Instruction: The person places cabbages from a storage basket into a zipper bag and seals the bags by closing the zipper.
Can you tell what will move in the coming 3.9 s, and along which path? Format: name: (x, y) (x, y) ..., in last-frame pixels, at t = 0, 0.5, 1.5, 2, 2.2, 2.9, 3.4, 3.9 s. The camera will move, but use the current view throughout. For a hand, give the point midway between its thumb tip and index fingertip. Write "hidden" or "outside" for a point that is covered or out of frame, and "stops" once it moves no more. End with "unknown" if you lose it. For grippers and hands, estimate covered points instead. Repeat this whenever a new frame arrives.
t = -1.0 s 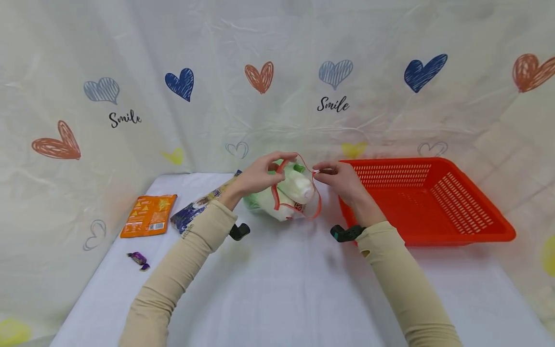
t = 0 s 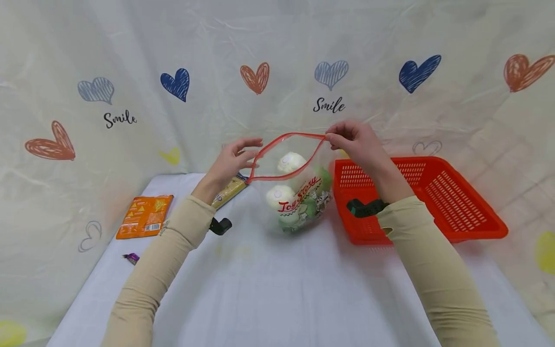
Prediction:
left hand: (267, 146) (261, 165) (244, 138) (244, 144) (246, 148) (270, 133) (330, 139) (337, 148)
right hand: (335, 134) (341, 135) (350, 137) (348, 140) (347, 143) (349, 144) (347, 146) (344, 149)

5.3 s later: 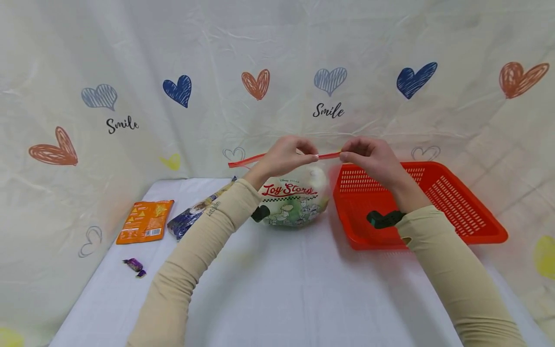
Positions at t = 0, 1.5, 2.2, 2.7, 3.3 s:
clear Toy Story zipper bag with cabbages: (291, 194) (296, 190) (294, 191) (290, 174) (285, 197)
left hand: (324, 158) (256, 152) (251, 151) (244, 134) (244, 217)
right hand: (349, 153) (363, 151) (365, 152) (358, 137) (346, 214)

